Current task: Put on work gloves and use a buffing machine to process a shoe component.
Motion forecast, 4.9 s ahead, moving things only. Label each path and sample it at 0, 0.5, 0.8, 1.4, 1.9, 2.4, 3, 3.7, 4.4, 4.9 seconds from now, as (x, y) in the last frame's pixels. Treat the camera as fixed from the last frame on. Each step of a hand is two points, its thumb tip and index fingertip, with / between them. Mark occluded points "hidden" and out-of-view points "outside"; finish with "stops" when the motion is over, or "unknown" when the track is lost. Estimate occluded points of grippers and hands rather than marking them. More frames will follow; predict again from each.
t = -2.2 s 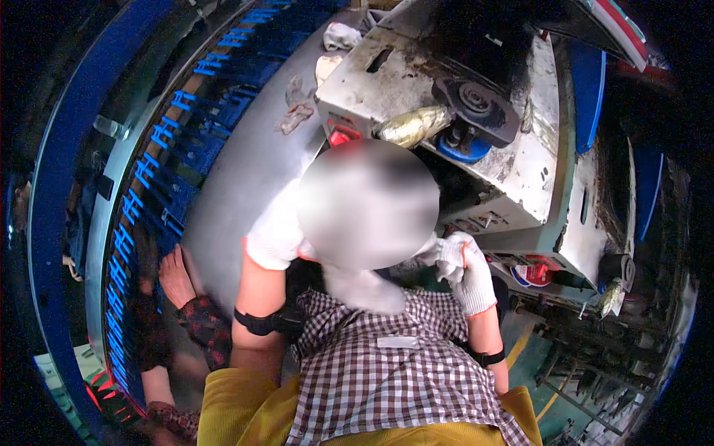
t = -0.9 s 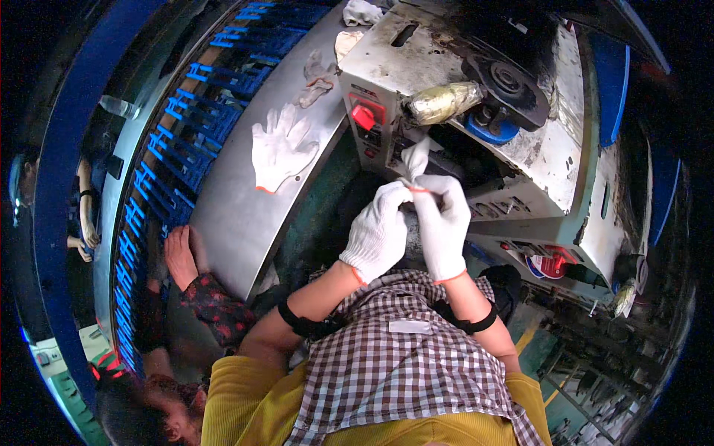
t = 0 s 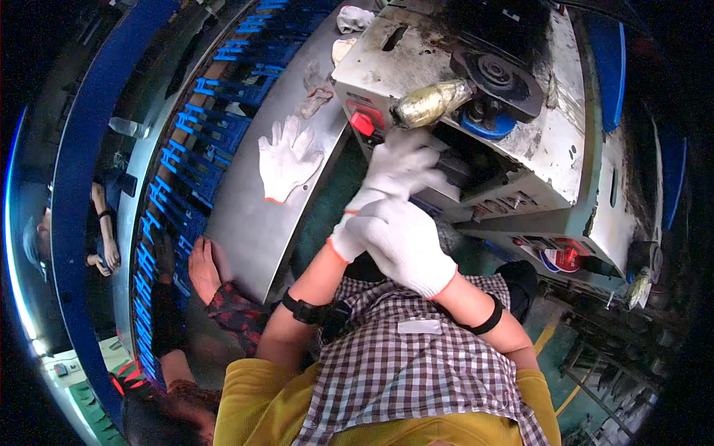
white work glove with orange cuff: (398, 167) (372, 176) (362, 180) (355, 171) (335, 177) (335, 176) (310, 166) (338, 171) (372, 193) hidden
left hand: (396, 195)/(405, 172) (362, 183)/(376, 158) (343, 170)/(355, 145) (356, 164)/(361, 129) (356, 173)/(302, 113) (352, 144)/(311, 109) (329, 140)/(295, 82) (379, 183)/(385, 130) (414, 197)/(417, 154) (296, 141)/(322, 112)
right hand: (367, 239)/(360, 231) (383, 210)/(390, 205) (377, 227)/(380, 222) (360, 232)/(363, 226) (345, 251)/(352, 244) (335, 248)/(330, 237) (335, 270)/(341, 261) (341, 229)/(339, 213) (339, 261)/(335, 254) (360, 217)/(350, 219)

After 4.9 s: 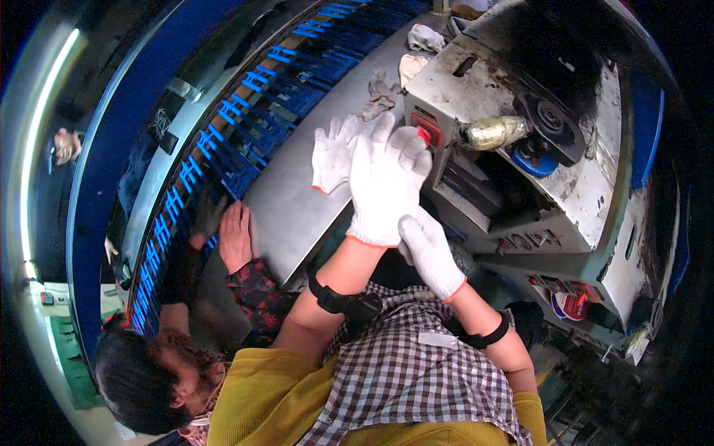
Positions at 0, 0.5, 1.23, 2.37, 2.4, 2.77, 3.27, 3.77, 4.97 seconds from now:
white work glove with orange cuff: (334, 155) (334, 155) (468, 231) hidden hidden hidden (475, 181) stops
left hand: (359, 137)/(391, 116) (318, 143)/(292, 140) (465, 230)/(478, 205) (400, 137)/(388, 109) (401, 132)/(389, 103) (365, 92)/(362, 82) (458, 184)/(479, 181) (437, 178)/(459, 184) (455, 232)/(457, 240)
right hand: (401, 222)/(390, 223) (317, 309)/(327, 304) (466, 235)/(480, 188) (470, 182)/(475, 174) (467, 185)/(472, 178) (482, 182)/(489, 171) (539, 214)/(488, 182) (452, 239)/(451, 190) (436, 216)/(443, 202)

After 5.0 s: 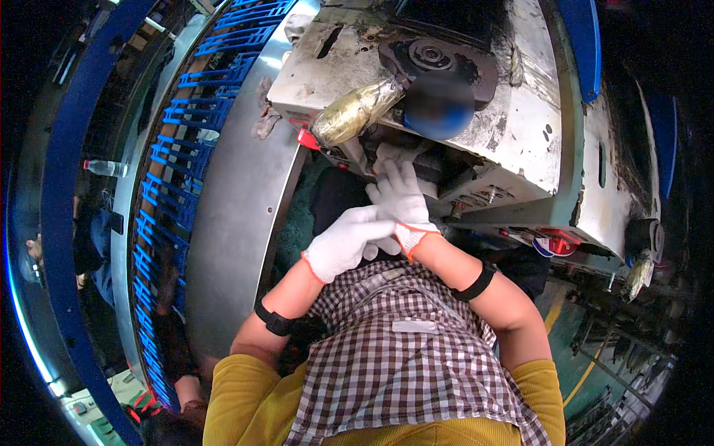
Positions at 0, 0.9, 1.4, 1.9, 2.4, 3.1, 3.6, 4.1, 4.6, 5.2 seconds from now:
white work glove with orange cuff: (393, 156) (393, 156) (393, 156) (393, 156) (393, 156) (393, 156) (391, 163) (392, 170) (333, 240) (356, 194)
used off-white work glove: (402, 201) (401, 178) (400, 193) (389, 201) (325, 194) (308, 214) (335, 231) (327, 236) (293, 197) (283, 257)
left hand: (388, 220)/(395, 227) (388, 186)/(379, 168) (358, 187)/(377, 177) (320, 172)/(341, 165) (280, 168)/(297, 166) (256, 173)/(284, 180) (328, 184)/(335, 169) (305, 184)/(320, 172) (268, 178)/(297, 171) (285, 212)/(282, 202)
right hand: (372, 205)/(376, 187) (425, 157)/(384, 147) (479, 171)/(404, 152) (477, 185)/(384, 168) (488, 186)/(410, 178) (420, 288)/(400, 253) (411, 146)/(412, 135) (409, 167)/(414, 155) (354, 193)/(354, 166) (368, 196)/(377, 196)

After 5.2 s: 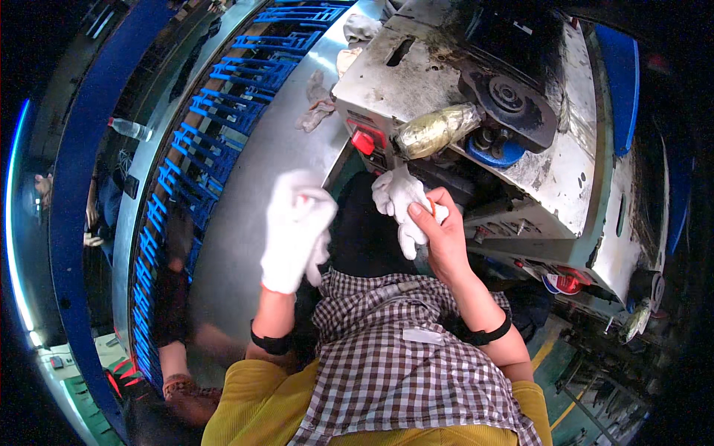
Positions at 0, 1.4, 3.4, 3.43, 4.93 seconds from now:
white work glove with orange cuff: (404, 203) (417, 217) (447, 206) (446, 206) hidden
used off-white work glove: (317, 251) hidden hidden hidden (414, 210)
left hand: (328, 207)/(324, 197) (409, 200)/(404, 194) (447, 242)/(449, 237) (450, 242)/(451, 237) (382, 212)/(390, 181)
right hand: (409, 207)/(417, 208) (427, 234)/(434, 223) (416, 210)/(417, 183) (415, 213)/(416, 187) (448, 204)/(420, 199)

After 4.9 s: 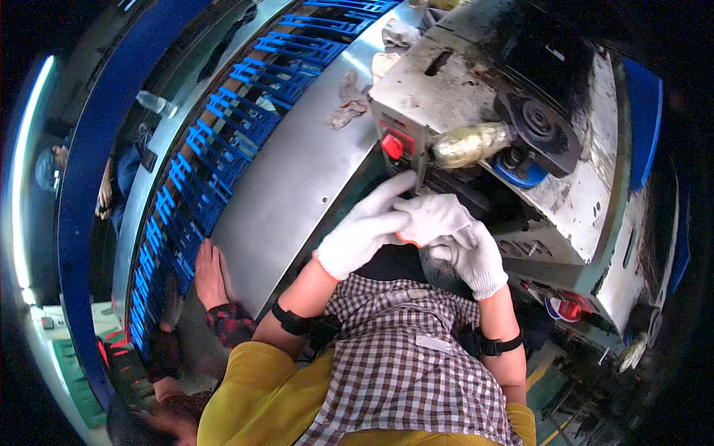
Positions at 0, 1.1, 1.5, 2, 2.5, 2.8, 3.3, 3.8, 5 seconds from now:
used off-white work glove: (433, 219) (423, 200) (396, 203) (403, 179) (423, 189) (429, 184) (377, 191) (414, 183) (433, 211)
left hand: (404, 216)/(413, 187) (415, 209)/(400, 203) (392, 205)/(391, 200) (415, 210)/(413, 206) (451, 235)/(450, 228) (445, 236)/(445, 229) (419, 201)/(419, 199) (410, 227)/(401, 219) (413, 239)/(402, 236)
right hand: (466, 217)/(440, 208) (423, 206)/(432, 210) (427, 206)/(434, 202) (422, 214)/(420, 192) (393, 212)/(389, 181) (412, 194)/(414, 173) (400, 233)/(402, 220) (423, 180)/(396, 168) (405, 205)/(412, 172)

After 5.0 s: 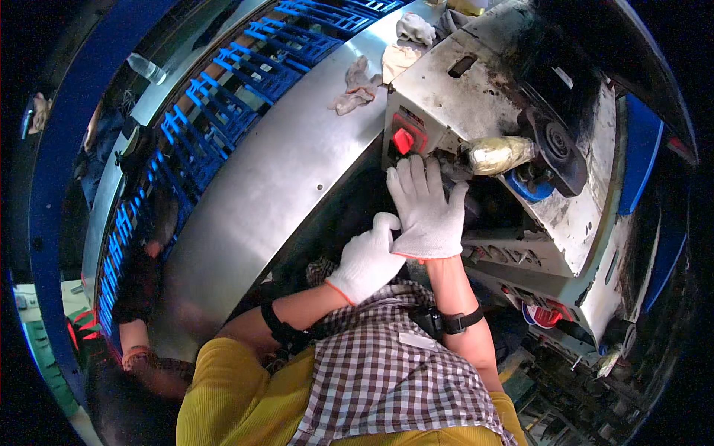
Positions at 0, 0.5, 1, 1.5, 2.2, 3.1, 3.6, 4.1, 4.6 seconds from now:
dirty crumpled gray glove: (356, 89) (356, 89) (240, 99) hidden hidden (233, 119) (237, 109) (242, 99) (255, 128)
left hand: (405, 239)/(392, 235) (350, 116)/(352, 101) (243, 101)/(245, 99) (236, 104)/(234, 106) (230, 93)/(228, 96) (230, 106)/(229, 106) (237, 110)/(235, 115) (246, 99)/(245, 99) (265, 104)/(266, 109)
right hand: (399, 204)/(411, 171) (456, 209)/(453, 212) (468, 223)/(466, 230) (453, 218)/(456, 229) (465, 231)/(470, 244) (475, 243)/(471, 243) (477, 240)/(473, 242) (477, 248)/(473, 249) (461, 235)/(461, 243)

